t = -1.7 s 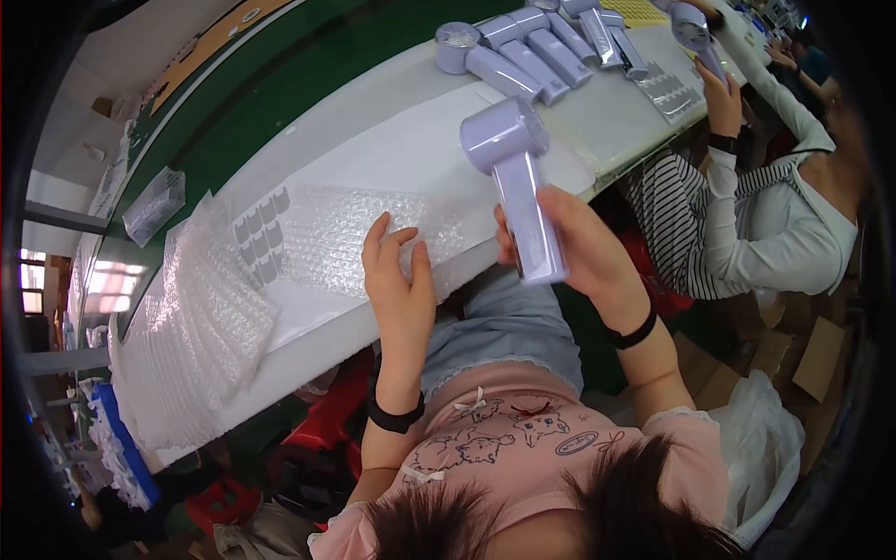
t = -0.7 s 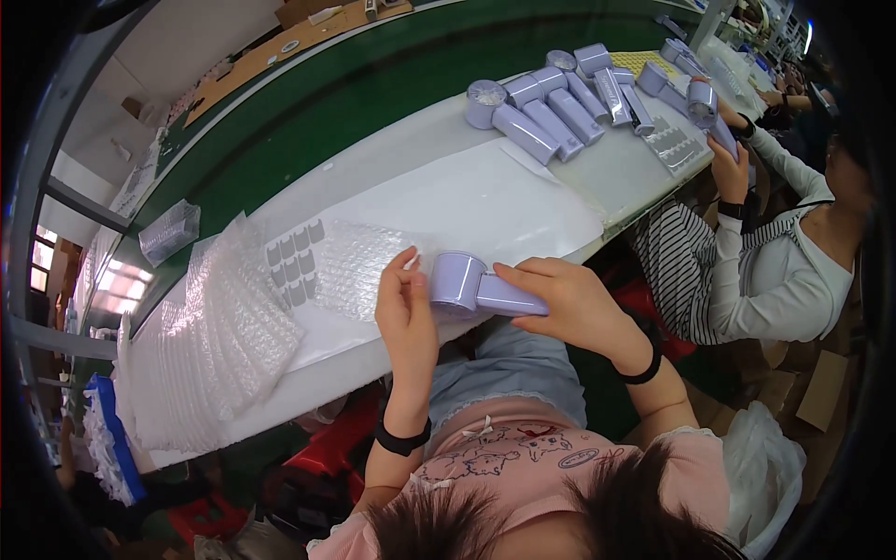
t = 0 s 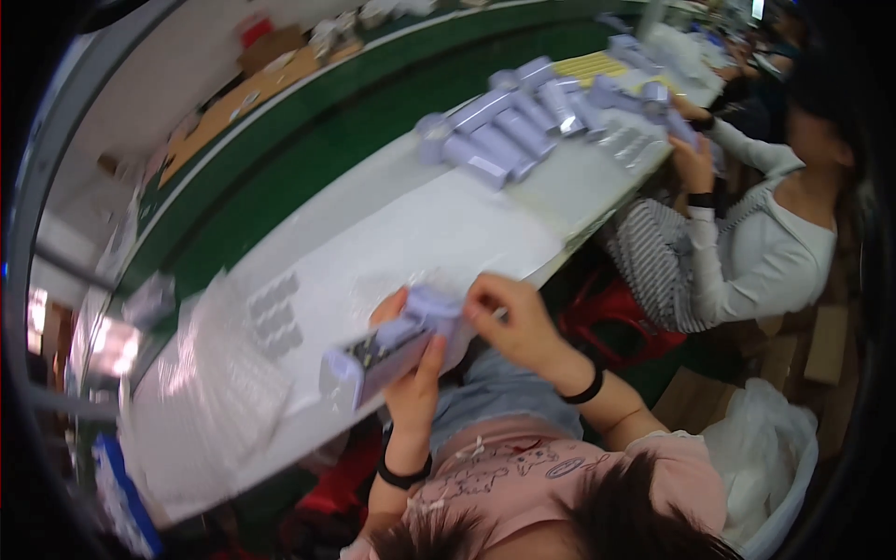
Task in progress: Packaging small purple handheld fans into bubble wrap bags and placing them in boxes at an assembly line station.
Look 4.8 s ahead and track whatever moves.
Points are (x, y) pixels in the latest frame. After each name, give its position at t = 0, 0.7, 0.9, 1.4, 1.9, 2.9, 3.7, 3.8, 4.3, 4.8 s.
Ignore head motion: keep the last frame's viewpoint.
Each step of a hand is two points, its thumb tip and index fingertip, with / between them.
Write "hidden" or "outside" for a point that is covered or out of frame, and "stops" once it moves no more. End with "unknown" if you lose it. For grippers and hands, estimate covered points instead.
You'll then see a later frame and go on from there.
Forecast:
purple handheld fan: (393, 343) (469, 375) (474, 377) (464, 356) (415, 348) (533, 285) (456, 354) (466, 356) (295, 481) (202, 237)
clear bubble wrap bag: (406, 311) (397, 304) (403, 303) (383, 311) (415, 312) (528, 385) (427, 375) (428, 371) (309, 486) (200, 237)
left hand: (441, 337)/(398, 295) (454, 344)/(438, 314) (460, 351)/(462, 325) (448, 348)/(429, 310) (410, 341)/(374, 312) (425, 368)/(418, 351) (472, 396)/(415, 329) (475, 400)/(412, 321) (314, 470)/(327, 401) (227, 237)/(241, 214)
right hand: (467, 309)/(471, 310) (461, 311)/(457, 301) (466, 319)/(464, 309) (441, 323)/(437, 311) (429, 345)/(438, 331) (467, 306)/(486, 210) (482, 392)/(478, 322) (486, 407)/(489, 346) (458, 336)/(442, 316) (437, 322)/(429, 317)

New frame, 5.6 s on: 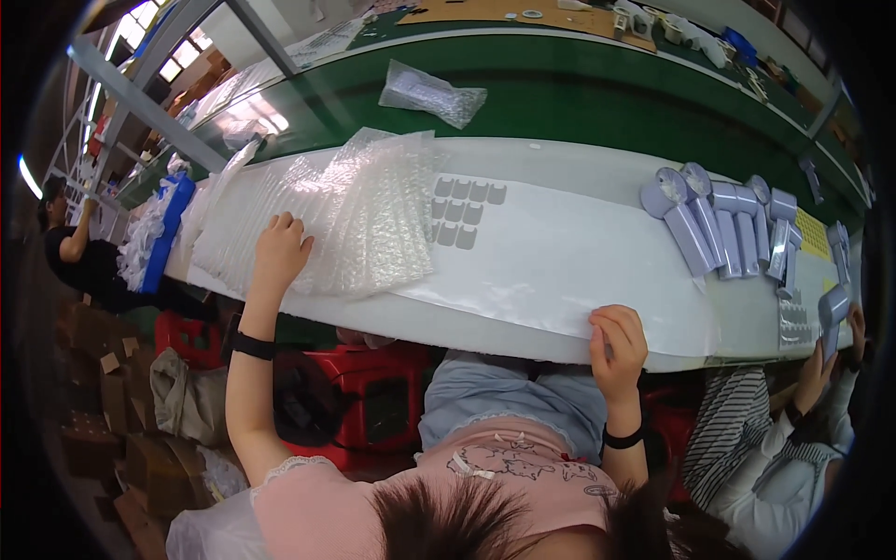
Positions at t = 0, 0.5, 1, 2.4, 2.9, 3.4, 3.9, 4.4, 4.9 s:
purple handheld fan: (679, 224) (679, 224) (679, 224) (671, 223) (626, 366) (616, 340) (525, 284) (592, 322) (668, 318)
clear bubble wrap bag: (357, 210) (444, 185) (571, 279) (524, 277) (517, 271) (520, 255) (562, 310) (500, 301) (556, 373)
left hand: (307, 238)/(297, 234) (407, 247)/(405, 247) (552, 332)/(561, 333) (562, 323)/(562, 311) (563, 309)/(562, 304) (570, 318)/(574, 278) (577, 310)/(551, 253) (590, 317)/(584, 261) (577, 332)/(578, 271)
right hand: (598, 326)/(597, 320) (619, 331)/(618, 314) (640, 306)/(653, 268) (673, 239)/(681, 196) (636, 402)/(639, 350) (623, 365)/(625, 324) (627, 330)/(630, 324) (583, 338)/(601, 321) (694, 322)/(702, 272)

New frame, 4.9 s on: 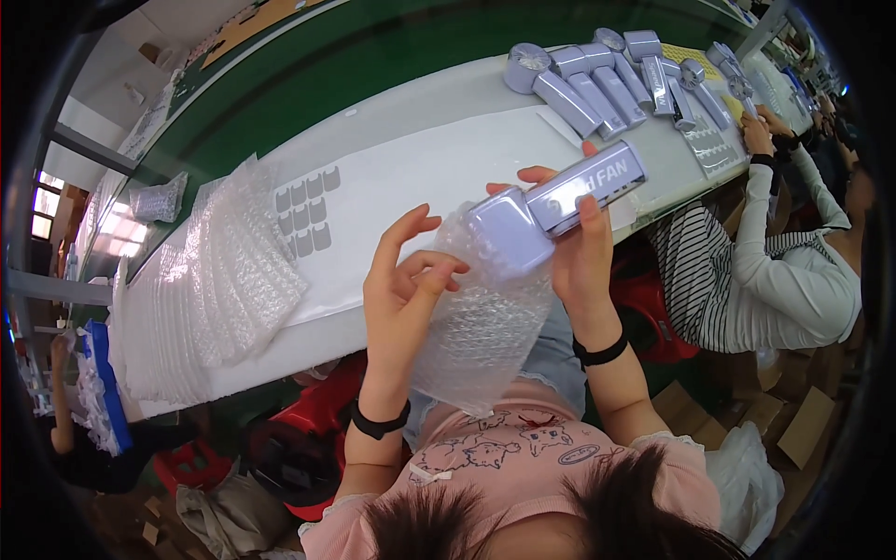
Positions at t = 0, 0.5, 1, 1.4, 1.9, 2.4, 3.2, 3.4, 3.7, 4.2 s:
purple handheld fan: (553, 207) (544, 239) (541, 232) (525, 225) (517, 207) (508, 236) (538, 249) (527, 252) (528, 268) (522, 225)
clear bubble wrap bag: (476, 319) (483, 321) (484, 332) (477, 347) (495, 326) (492, 344) (494, 329) (510, 329) (529, 339) (533, 315)
left hand: (462, 273)/(431, 210) (475, 305)/(465, 256) (469, 309)/(454, 301) (460, 260)/(450, 266) (519, 315)/(470, 234) (457, 286)/(455, 270) (458, 278)/(434, 253) (474, 320)/(458, 275) (496, 322)/(467, 250) (523, 306)/(511, 246)
right hand: (586, 197)/(574, 142) (577, 209)/(530, 157) (571, 212)/(521, 153) (541, 203)/(501, 165) (513, 196)/(529, 141) (512, 218)/(503, 160) (523, 282)/(529, 158) (520, 283)/(544, 160) (524, 288)/(523, 190) (519, 285)/(514, 201)

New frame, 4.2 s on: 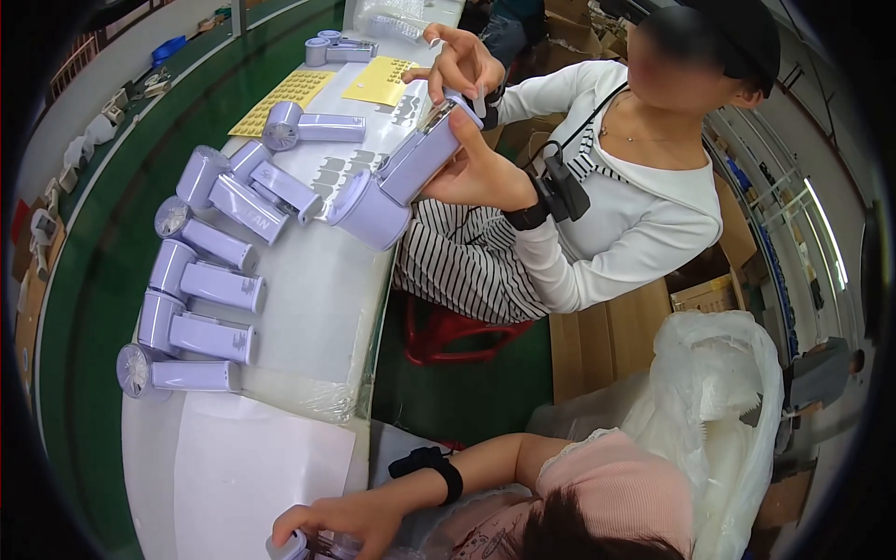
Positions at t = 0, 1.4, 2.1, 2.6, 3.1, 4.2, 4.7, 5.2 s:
purple handheld fan: (301, 549) outside hidden hidden hidden hidden hidden hidden
clear bubble wrap bag: (392, 549) outside hidden hidden hidden hidden hidden hidden
left hand: (380, 520)/(318, 492) outside outside unknown
right hand: outside/(275, 543) outside outside outside (314, 551)/(309, 550) (317, 546)/(313, 546) (320, 541)/(316, 543) (318, 535)/(311, 539)

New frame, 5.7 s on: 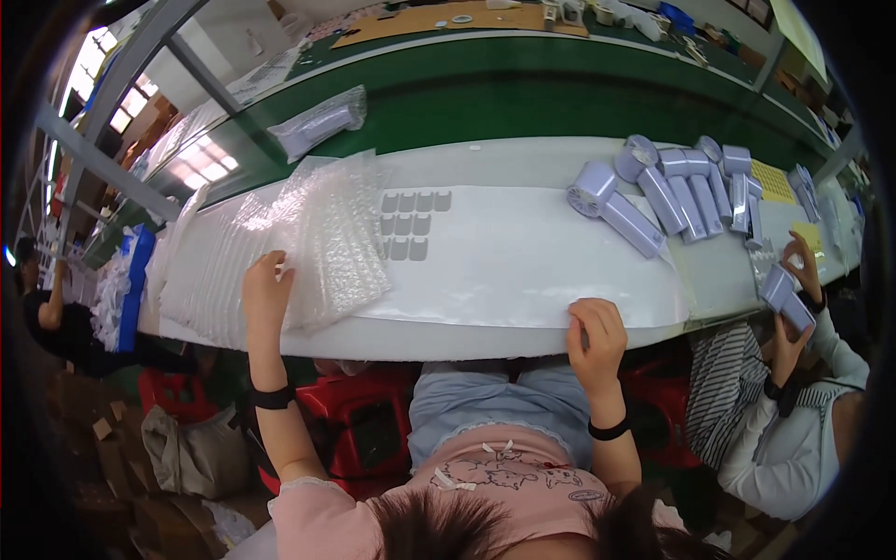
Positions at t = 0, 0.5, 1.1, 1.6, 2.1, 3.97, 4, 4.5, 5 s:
purple handheld fan: (617, 210) (617, 210) (617, 210) (617, 210) (606, 203) (483, 289) (487, 289) (600, 288) (605, 297)
clear bubble wrap bag: (333, 238) (537, 293) (516, 288) (475, 284) (469, 289) (487, 255) (486, 254) (485, 296) (531, 362)
left hand: (285, 269)/(277, 254) (497, 331)/(514, 314) (504, 344)/(512, 315) (553, 343)/(548, 306) (516, 333)/(515, 317) (523, 304)/(503, 260) (525, 304)/(502, 259) (545, 333)/(529, 273) (539, 352)/(530, 337)
right hand: (577, 319)/(576, 312) (636, 293)/(635, 272) (610, 308)/(609, 292) (647, 269)/(651, 247) (623, 235)/(627, 192) (540, 319)/(538, 325) (541, 319)/(540, 324) (596, 300)/(638, 242) (606, 301)/(642, 215)

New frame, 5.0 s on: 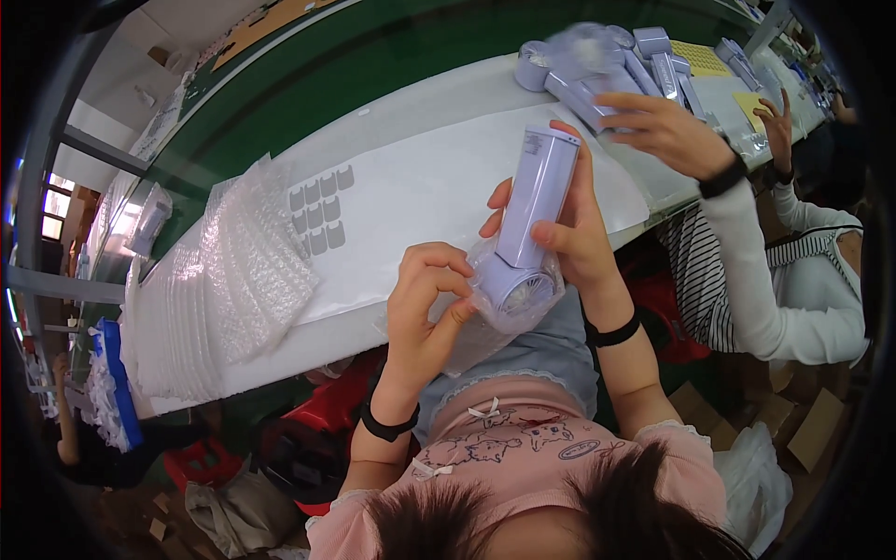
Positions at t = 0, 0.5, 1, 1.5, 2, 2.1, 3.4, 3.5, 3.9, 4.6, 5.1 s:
purple handheld fan: (529, 224) (522, 242) (490, 299) (510, 341) (416, 278) (421, 279) (425, 248) (431, 238) (362, 300) (263, 102) (270, 91)
clear bubble wrap bag: (483, 315) (505, 340) (499, 378) (495, 337) (467, 289) (461, 287) (447, 264) (456, 268) (384, 307) (256, 104) (269, 90)
left hand: (483, 304)/(467, 291) (503, 340)/(480, 324) (507, 370)/(478, 345) (503, 378)/(460, 265) (490, 313)/(346, 246) (487, 308)/(336, 260) (480, 270)/(419, 233) (469, 263)/(429, 214) (389, 319)/(361, 289) (278, 112)/(293, 93) (236, 159)/(219, 145)
right hand: (532, 229)/(551, 120) (514, 243)/(515, 143) (504, 294)/(485, 187) (537, 375)/(525, 364) (519, 341)/(469, 236) (529, 283)/(475, 222) (469, 223)/(488, 227) (461, 206)/(479, 212) (441, 230)/(436, 238) (488, 264)/(484, 256) (494, 263)/(488, 255)

